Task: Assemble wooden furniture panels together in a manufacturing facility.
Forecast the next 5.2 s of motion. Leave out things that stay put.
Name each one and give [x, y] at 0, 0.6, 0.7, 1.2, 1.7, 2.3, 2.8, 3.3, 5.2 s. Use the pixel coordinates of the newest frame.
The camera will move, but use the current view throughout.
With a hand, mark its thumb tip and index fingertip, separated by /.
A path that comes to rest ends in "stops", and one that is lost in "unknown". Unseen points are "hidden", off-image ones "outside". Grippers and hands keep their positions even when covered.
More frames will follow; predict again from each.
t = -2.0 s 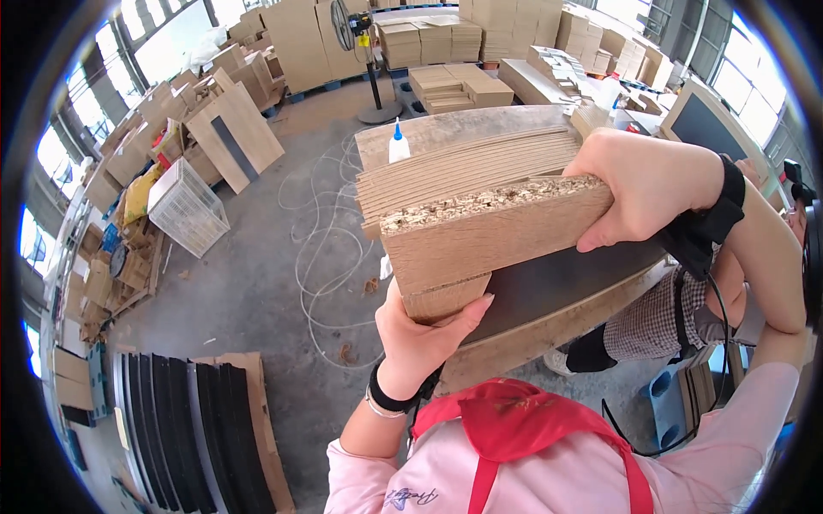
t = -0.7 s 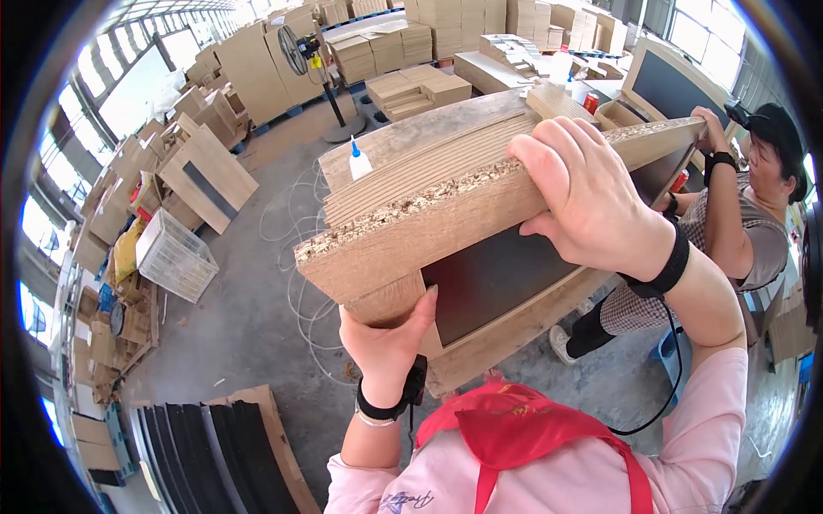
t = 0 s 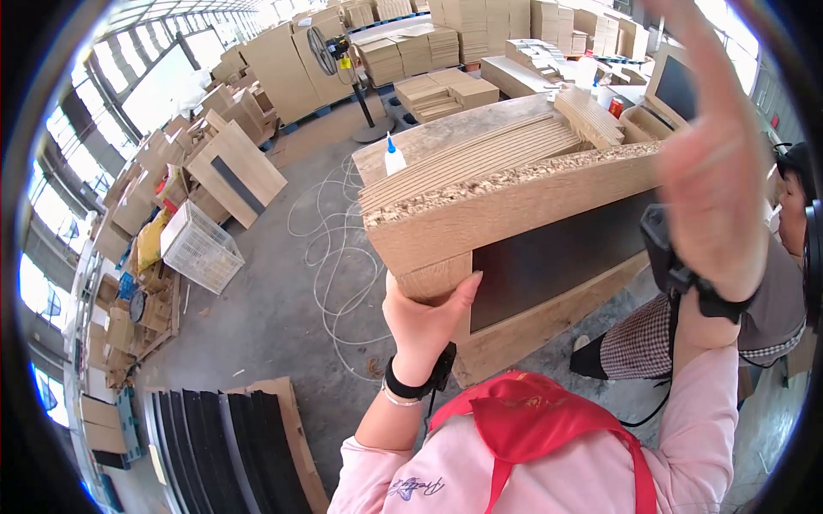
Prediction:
wood-framed door panel with black insert: [566, 247] [548, 280] [538, 280] [550, 260] [558, 247] [552, 263] [554, 260] [480, 296] [634, 238]
left hand: [475, 278]/[426, 253] [467, 247]/[430, 222] [466, 250]/[431, 223] [445, 268]/[396, 225] [456, 275]/[423, 250] [458, 284]/[399, 251] [431, 253]/[403, 187] [382, 248]/[375, 231] [329, 176]/[351, 134]
right hand: [517, 197]/[533, 48] [384, 211]/[440, 165] [382, 216]/[438, 168] [562, 186]/[547, 108] [620, 210]/[613, 187] [606, 211]/[570, 146] [567, 216]/[544, 145] [536, 269]/[539, 200] [463, 245]/[488, 188]

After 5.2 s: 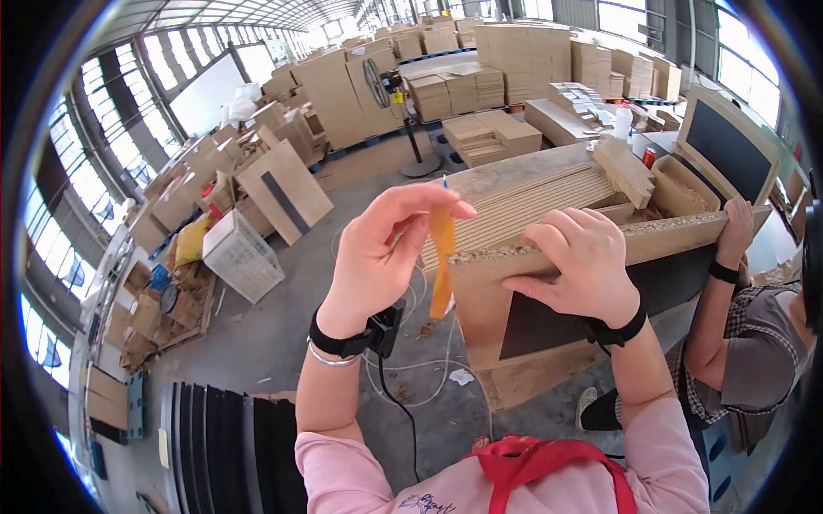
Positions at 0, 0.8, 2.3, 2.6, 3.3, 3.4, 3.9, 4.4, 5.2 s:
wood-framed door panel with black insert: [643, 283] [642, 284] [621, 340] [635, 337] [650, 295] [642, 286] [623, 293] [635, 274] [635, 274]
orange rubber band: [441, 257] [459, 283] [568, 353] [583, 341] [570, 326] [573, 303] [530, 282] [530, 282] hidden
left hand: [426, 221]/[449, 194] [486, 294]/[438, 222] [471, 375]/[468, 373] [490, 375]/[488, 371] [448, 394]/[455, 394] [461, 380]/[453, 369] [475, 356]/[470, 339] [464, 363]/[459, 354] [535, 411]/[532, 407]
right hand: [516, 283]/[539, 241] [519, 278]/[495, 246] unknown

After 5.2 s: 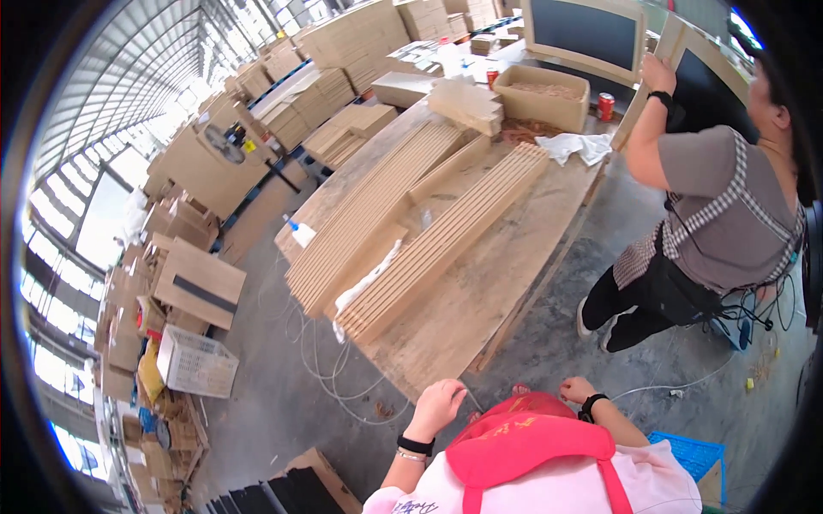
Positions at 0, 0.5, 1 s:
left hand: [465, 393]/[462, 389] [520, 365]/[516, 360] [473, 266]/[467, 252]
right hand: [560, 391]/[560, 393] [590, 412]/[587, 415] [598, 386]/[596, 386]

